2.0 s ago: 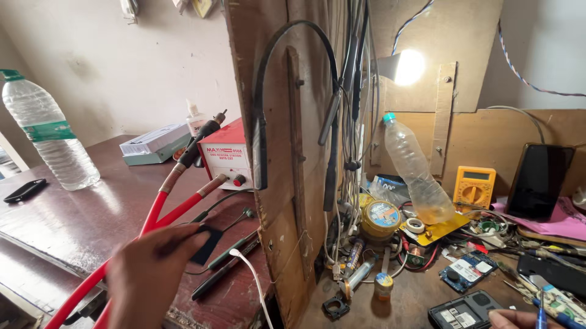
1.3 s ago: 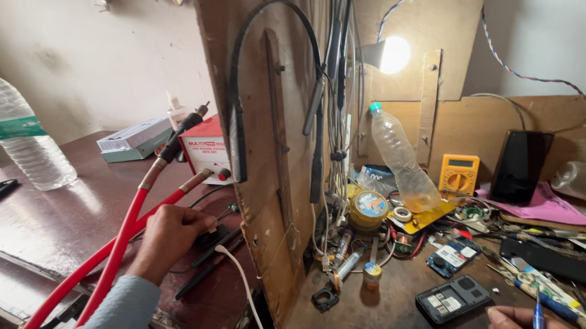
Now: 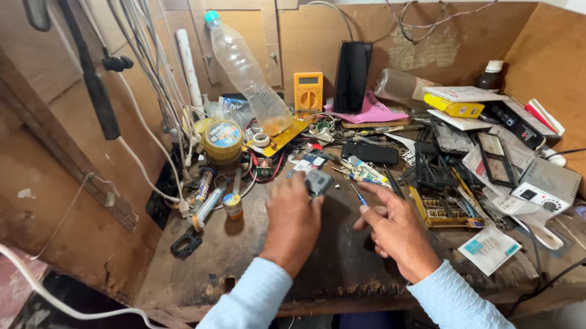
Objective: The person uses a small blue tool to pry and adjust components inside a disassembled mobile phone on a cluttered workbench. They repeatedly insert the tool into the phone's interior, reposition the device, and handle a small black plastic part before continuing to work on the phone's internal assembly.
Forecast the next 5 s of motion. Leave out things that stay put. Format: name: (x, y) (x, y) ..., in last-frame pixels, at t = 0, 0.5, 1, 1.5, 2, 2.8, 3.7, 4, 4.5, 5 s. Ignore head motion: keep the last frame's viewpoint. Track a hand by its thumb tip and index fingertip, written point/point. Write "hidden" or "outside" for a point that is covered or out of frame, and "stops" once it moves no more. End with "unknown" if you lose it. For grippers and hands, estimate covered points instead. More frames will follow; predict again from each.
black opened mobile phone: (317, 183) (305, 208) (315, 201) (312, 192) (325, 197) (339, 222) (343, 225) (348, 225) (347, 224) (343, 214)
small blue screwdriver: (361, 198) (344, 176) (350, 153) (353, 161) (341, 143) (369, 132) (356, 137) (362, 137) (369, 134) (362, 134)
left hand: (319, 198)/(303, 180) (305, 184)/(305, 181) (302, 179)/(304, 170) (292, 169)/(300, 158) (307, 167)/(311, 154) (346, 180)/(351, 179) (352, 180)/(355, 175) (358, 180)/(363, 176) (365, 178)/(370, 178) (355, 182)/(357, 178)
right hand: (363, 210)/(357, 191) (336, 186)/(352, 175) (350, 164)/(349, 157) (345, 165)/(339, 156) (338, 142)/(341, 137) (361, 133)/(384, 99) (345, 149)/(358, 108) (354, 142)/(365, 106) (361, 133)/(370, 101) (357, 130)/(364, 101)

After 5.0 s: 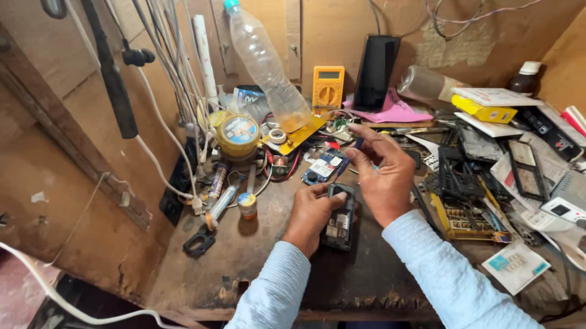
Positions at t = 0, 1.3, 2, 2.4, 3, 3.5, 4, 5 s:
small blue screwdriver: (351, 155) (343, 155) (345, 153) (341, 153) (376, 157) (374, 163) (363, 160) (362, 159)
left hand: (344, 196)/(347, 192) (344, 195)/(345, 183) (343, 196)/(344, 185) (340, 197)/(339, 186) (339, 200)/(336, 190) (339, 201)/(335, 190) (341, 198)/(333, 187) (339, 203)/(334, 192)
right hand: (346, 151)/(353, 126) (339, 150)/(345, 121) (341, 151)/(351, 120) (336, 154)/(345, 118) (369, 162)/(397, 123) (365, 170)/(390, 131) (350, 173)/(367, 134) (355, 167)/(368, 133)

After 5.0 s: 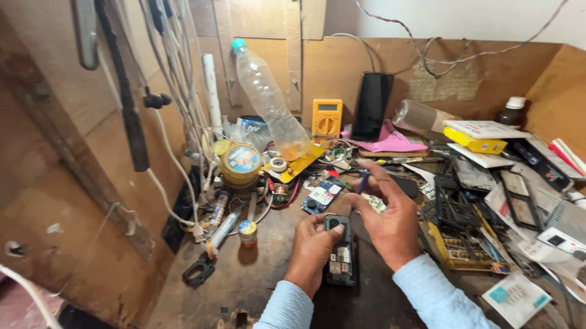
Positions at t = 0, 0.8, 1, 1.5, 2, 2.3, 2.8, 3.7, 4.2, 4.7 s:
small blue screwdriver: (361, 186) (363, 195) (363, 193) (363, 192) (384, 194) (379, 206) (372, 206) (363, 205) stops
right hand: (354, 194)/(365, 163) (354, 194)/(364, 166) (357, 193)/(365, 162) (357, 195)/(366, 160) (375, 201)/(399, 157) (372, 213)/(394, 172) (365, 212)/(382, 174) (356, 220)/(367, 181) stops

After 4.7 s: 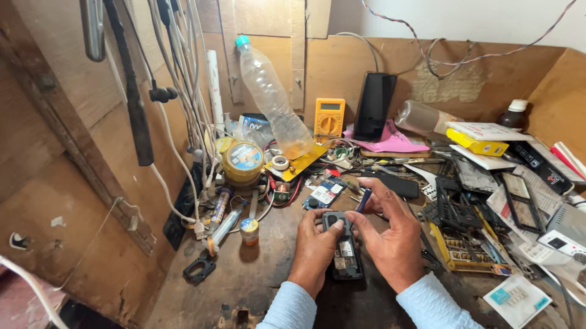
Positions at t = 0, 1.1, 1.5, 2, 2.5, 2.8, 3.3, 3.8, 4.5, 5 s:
small blue screwdriver: (363, 203) (364, 207) (367, 204) (366, 203) (365, 207) (366, 206) (371, 202) (346, 201) stops
left hand: (340, 223)/(332, 210) (341, 227)/(334, 211) (341, 251)/(328, 204) (341, 247)/(333, 205) (341, 245)/(333, 205) (339, 245)/(330, 205) (337, 245)/(328, 206) (336, 242)/(330, 204) (340, 246)/(341, 202) (340, 242)/(340, 202)
right hand: (352, 214)/(365, 178) (364, 204)/(369, 178) (364, 206)/(371, 175) (360, 207)/(367, 179) (365, 204)/(369, 173) (362, 205)/(372, 173) (364, 207)/(383, 171) (335, 213)/(351, 175) (337, 217)/(348, 176) (333, 213)/(344, 178)

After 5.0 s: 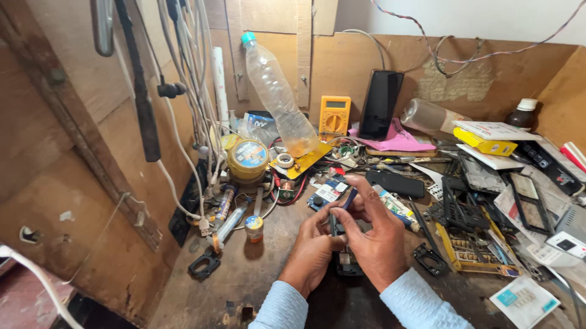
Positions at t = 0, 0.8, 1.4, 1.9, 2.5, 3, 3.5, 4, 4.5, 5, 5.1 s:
black opened mobile phone: (344, 243) (345, 245) (344, 245) (351, 249) (352, 250) (354, 251) (356, 250) (357, 252) (364, 244) (371, 243) (374, 243)
small blue screwdriver: (348, 201) (350, 198) (347, 206) (358, 204) (357, 205) (360, 202) (362, 201) (363, 207) (372, 197) (385, 199) (390, 197)
left hand: (346, 241)/(345, 201) (347, 241)/(346, 202) (348, 241)/(345, 201) (356, 246)/(355, 203) (355, 249)/(355, 206) (356, 248)/(356, 208) (358, 252)/(356, 211) (358, 252)/(357, 213) (364, 235)/(366, 221) (372, 239)/(374, 219) (374, 241)/(375, 222)
right hand: (339, 212)/(351, 177) (337, 211)/(354, 172) (336, 215)/(351, 181) (345, 217)/(358, 178) (348, 220)/(359, 181) (349, 215)/(360, 180) (353, 207)/(359, 180) (358, 207)/(362, 178) (363, 202)/(372, 173) (373, 204)/(382, 171) (379, 206)/(387, 171)

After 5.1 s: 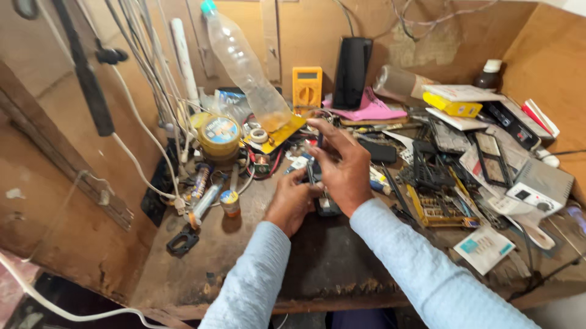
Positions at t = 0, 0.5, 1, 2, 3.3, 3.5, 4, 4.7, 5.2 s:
black opened mobile phone: (321, 189) (319, 185) (315, 191) (318, 187) (312, 176) stops
small blue screwdriver: (320, 142) (315, 135) (310, 140) (324, 140) (319, 185) (321, 182) stops
left hand: (321, 187)/(323, 172) (320, 181)/(321, 167) (316, 183)/(318, 170) (318, 182)/(318, 166) (313, 180)/(311, 162) stops
right hand: (313, 151)/(313, 119) (312, 144)/(310, 111) (303, 152)/(305, 119) (319, 151)/(328, 108) (311, 193)/(323, 163) (314, 191)/(324, 158) (318, 182)/(321, 156) (321, 177)/(319, 151) (316, 179)/(320, 155)

